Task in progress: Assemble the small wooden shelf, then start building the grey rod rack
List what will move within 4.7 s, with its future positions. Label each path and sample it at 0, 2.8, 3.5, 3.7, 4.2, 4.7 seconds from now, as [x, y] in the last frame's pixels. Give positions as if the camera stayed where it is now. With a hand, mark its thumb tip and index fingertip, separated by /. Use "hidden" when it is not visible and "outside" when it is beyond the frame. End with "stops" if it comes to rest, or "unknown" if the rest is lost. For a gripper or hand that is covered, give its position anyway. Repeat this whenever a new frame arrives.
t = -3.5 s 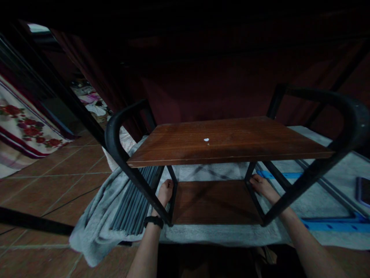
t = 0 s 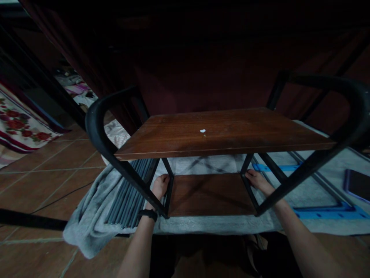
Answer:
small wooden shelf with black metal frame: [206, 159] hidden [216, 160] [212, 161] [202, 162] [201, 162]

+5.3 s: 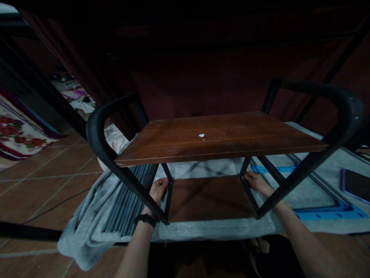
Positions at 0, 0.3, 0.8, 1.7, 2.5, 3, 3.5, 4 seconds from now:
left hand: [171, 180]/[169, 183] [172, 183]/[169, 184] [172, 181]/[169, 183] [163, 199]/[158, 198] [164, 218]/[162, 223] [163, 219]/[161, 222] [165, 219]/[161, 225] [161, 221]/[164, 226]

